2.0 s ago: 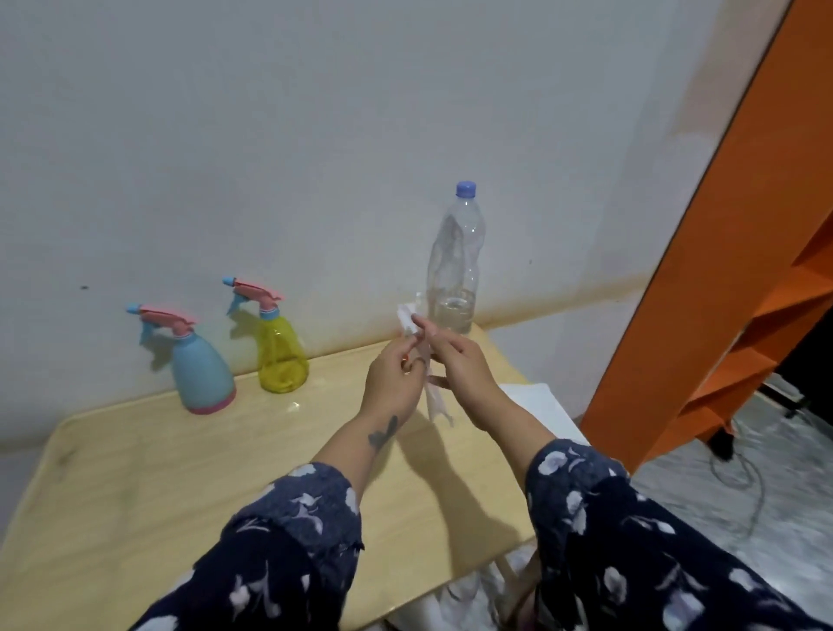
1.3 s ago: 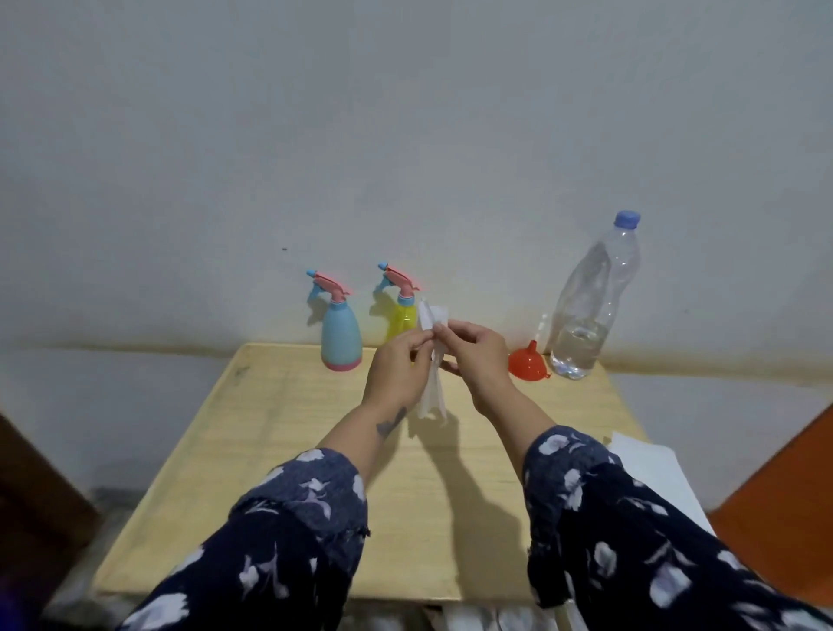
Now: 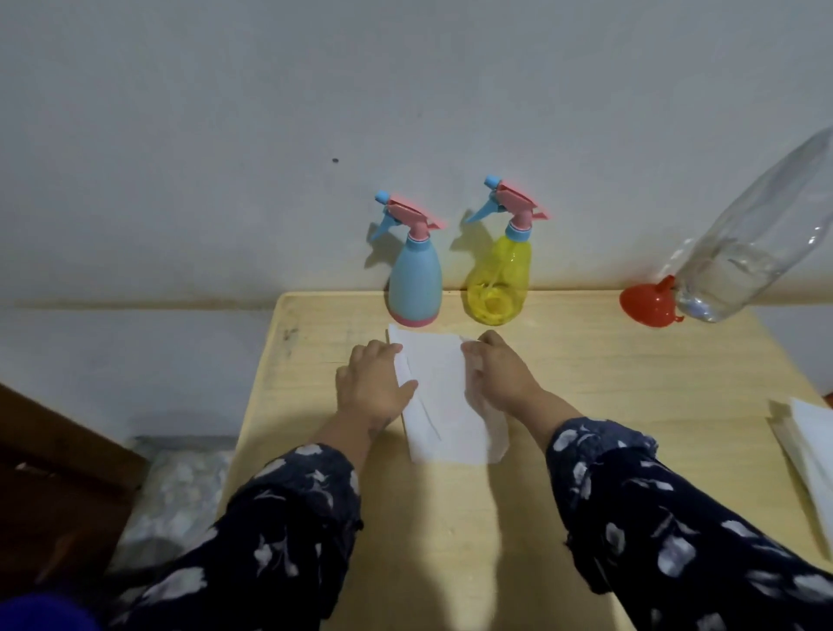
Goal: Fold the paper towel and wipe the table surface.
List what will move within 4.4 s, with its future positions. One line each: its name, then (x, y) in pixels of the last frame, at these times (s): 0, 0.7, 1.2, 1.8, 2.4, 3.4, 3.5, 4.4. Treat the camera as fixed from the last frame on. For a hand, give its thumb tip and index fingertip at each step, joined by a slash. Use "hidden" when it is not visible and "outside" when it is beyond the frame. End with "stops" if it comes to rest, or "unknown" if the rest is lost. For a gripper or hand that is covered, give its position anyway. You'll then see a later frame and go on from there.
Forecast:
white paper towel: (448, 397) (438, 398) (429, 394) (432, 455) (449, 574) (478, 604) (497, 571) (511, 354)
left hand: (413, 373)/(396, 339) (409, 365)/(392, 372) (421, 399)/(401, 339) (394, 469)/(397, 419) (405, 624)/(403, 550) outside/(441, 553) (468, 613)/(458, 525) (505, 369)/(480, 335)
right hand: (480, 366)/(469, 355) (452, 374)/(445, 346) (441, 380)/(445, 341) (464, 461)/(448, 419) (493, 608)/(471, 545) outside/(524, 573) (549, 617)/(543, 540) (534, 367)/(533, 332)

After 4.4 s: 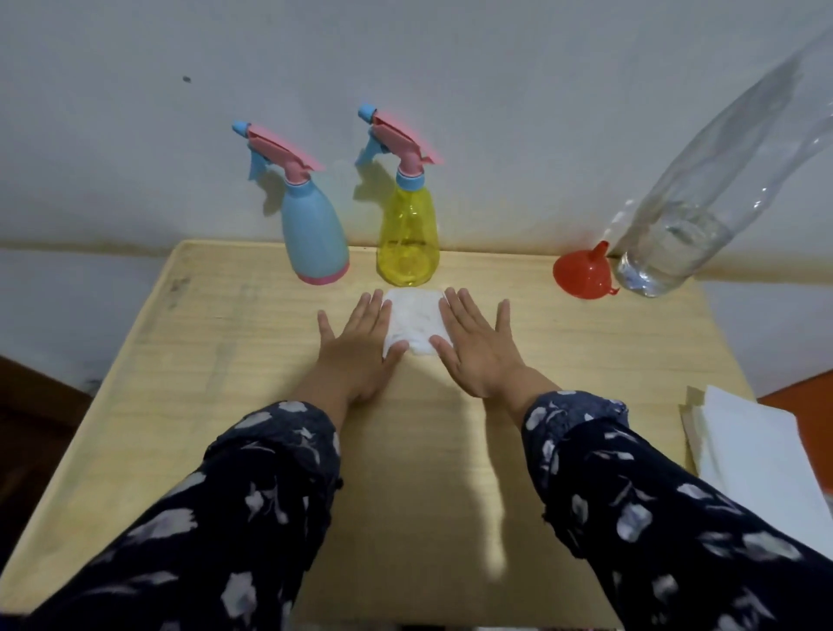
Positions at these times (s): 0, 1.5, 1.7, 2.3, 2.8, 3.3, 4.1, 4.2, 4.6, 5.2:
white paper towel: (415, 320) (410, 554) (421, 541) (431, 578) (512, 435) (523, 318) (524, 346) (528, 364) (540, 476) (549, 574)
left hand: (403, 336)/(386, 298) (384, 612)/(375, 518) (381, 569)/(390, 502) outside/(395, 550) (482, 469)/(469, 406) (508, 335)/(485, 295) (510, 367)/(503, 328) (511, 388)/(505, 347) (520, 518)/(513, 457) (505, 590)/(509, 523)
right hand: (435, 335)/(445, 297) (465, 593)/(462, 527) (475, 571)/(463, 519) (485, 620)/(474, 590) (573, 471)/(566, 421) (557, 336)/(559, 308) (543, 367)/(537, 332) (547, 390)/(540, 352) (559, 517)/(556, 464) (616, 604)/(598, 551)

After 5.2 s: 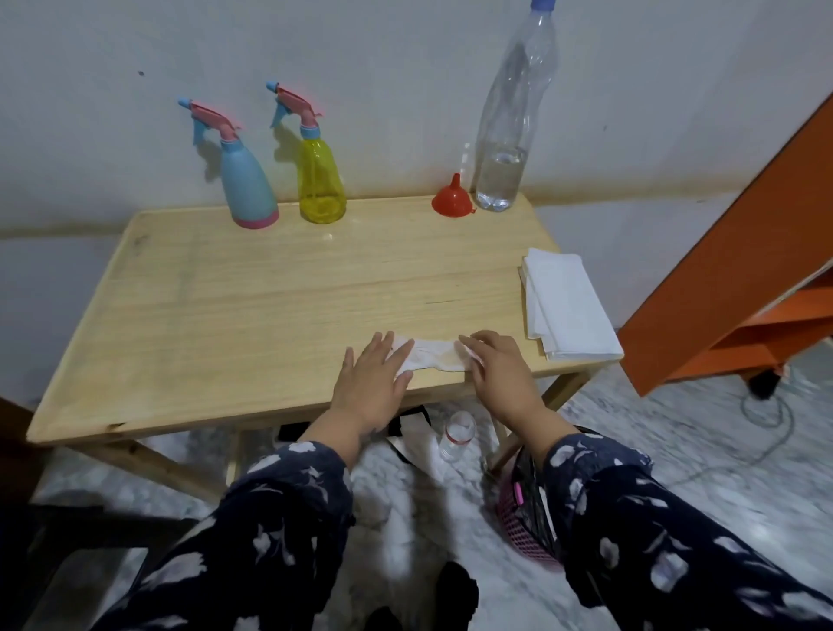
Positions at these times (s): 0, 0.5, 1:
white paper towel: (433, 355) (456, 373) (625, 386)
left hand: (406, 367)/(407, 336) (413, 386)/(423, 369) (594, 395)/(595, 380)
right hand: (472, 357)/(462, 337) (488, 381)/(479, 375) (660, 408)/(655, 400)

